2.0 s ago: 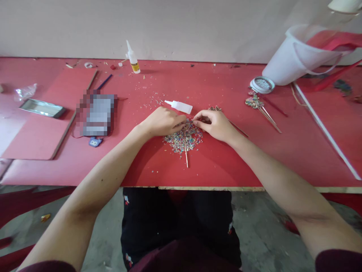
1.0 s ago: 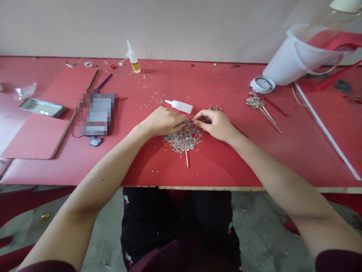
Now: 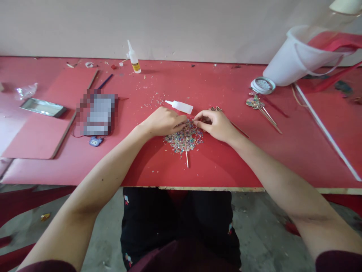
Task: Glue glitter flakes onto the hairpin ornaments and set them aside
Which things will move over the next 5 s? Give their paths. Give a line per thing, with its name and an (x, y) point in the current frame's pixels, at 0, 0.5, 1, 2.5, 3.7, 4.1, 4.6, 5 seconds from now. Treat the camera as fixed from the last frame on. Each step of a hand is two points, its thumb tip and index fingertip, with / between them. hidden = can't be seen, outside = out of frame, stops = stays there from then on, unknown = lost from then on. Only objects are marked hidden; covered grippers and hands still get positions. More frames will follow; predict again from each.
metal tweezers: (203, 120) (203, 121) (203, 120) (205, 118) (207, 113) stops
left hand: (184, 124)/(180, 123) (184, 124)/(180, 122) (184, 123)/(180, 121) (184, 120)/(183, 121) (188, 113)/(189, 115) (188, 114)/(186, 116) stops
right hand: (193, 123)/(194, 123) (193, 122)/(194, 123) (193, 122)/(194, 122) (200, 119)/(196, 118) (199, 114)/(200, 115) stops

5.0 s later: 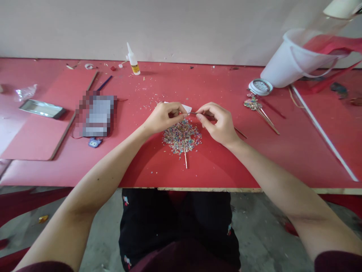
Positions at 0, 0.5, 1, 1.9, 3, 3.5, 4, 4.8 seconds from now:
metal tweezers: (205, 115) (205, 115) (204, 116) (201, 125) stops
left hand: (187, 115)/(184, 119) (186, 116)/(185, 118) (184, 126)/(185, 127) (183, 124)/(184, 124) stops
right hand: (197, 116)/(198, 117) (197, 116)/(198, 117) (197, 116)/(198, 118) (193, 126)/(193, 127) stops

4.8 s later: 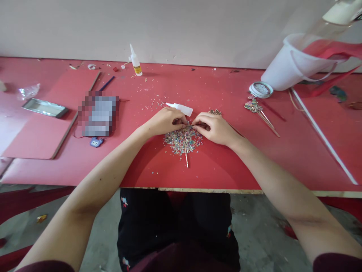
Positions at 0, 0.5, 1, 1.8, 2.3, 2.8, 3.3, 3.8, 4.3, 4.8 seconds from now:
metal tweezers: (203, 125) (202, 125) (201, 126) (202, 126) (202, 126) (202, 127) (202, 129) (201, 127) (198, 126) (194, 126)
left hand: (183, 125)/(185, 126) (183, 126)/(185, 126) (182, 125)/(184, 126) (182, 125)/(185, 126) (183, 125)/(185, 126) (183, 125)/(185, 127) (183, 124)/(184, 126) (183, 124)/(183, 124) (180, 120)/(178, 121) (186, 107)/(171, 120)
right hand: (195, 127)/(193, 128) (195, 127)/(193, 128) (194, 128)/(191, 128) (195, 128)/(193, 129) (194, 128)/(191, 129) (194, 130)/(193, 130) (194, 130)/(193, 131) (195, 130)/(192, 130) (192, 127)/(189, 127) (189, 126)/(186, 126)

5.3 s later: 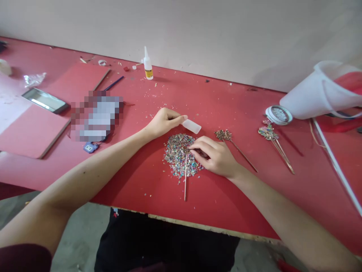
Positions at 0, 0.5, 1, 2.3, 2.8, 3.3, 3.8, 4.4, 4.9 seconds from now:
metal tweezers: (199, 151) (198, 150) (201, 148) (210, 139) (211, 139) (211, 139) (208, 149) stops
left hand: (187, 118)/(169, 123) (188, 119)/(170, 125) (189, 119)/(172, 128) (190, 137)/(190, 135) (190, 136)/(190, 135) (189, 133)/(188, 132) (187, 146)/(191, 145) stops
right hand: (194, 151)/(190, 150) (193, 151)/(189, 149) (195, 149)/(192, 149) (202, 139)/(202, 140) (202, 138)/(202, 139) (202, 139)/(202, 140) (200, 151)/(199, 153) stops

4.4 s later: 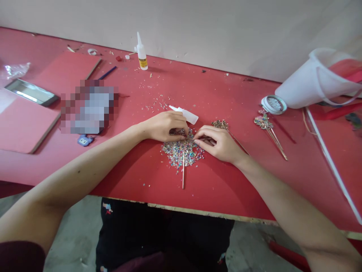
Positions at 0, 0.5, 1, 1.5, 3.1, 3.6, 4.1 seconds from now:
metal tweezers: (204, 139) (204, 139) (204, 139) (204, 140) (212, 124) (211, 125) (207, 126)
right hand: (197, 141)/(196, 143) (197, 141)/(195, 142) (197, 141)/(195, 142) (197, 142)/(196, 144) (206, 124)/(205, 123) (207, 125)/(206, 124) (204, 126)/(203, 127)

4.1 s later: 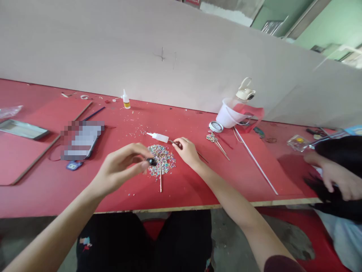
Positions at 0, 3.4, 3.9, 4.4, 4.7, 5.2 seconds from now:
metal tweezers: (176, 144) (173, 145) (179, 144) (175, 150) stops
left hand: (148, 163)/(152, 159) (157, 141)/(159, 142) (160, 154)/(163, 154) stops
right hand: (174, 144)/(174, 144) (173, 138)/(171, 135) (175, 142)/(175, 143) (169, 151)/(167, 151) (169, 152)/(167, 153) (170, 154)/(167, 154)

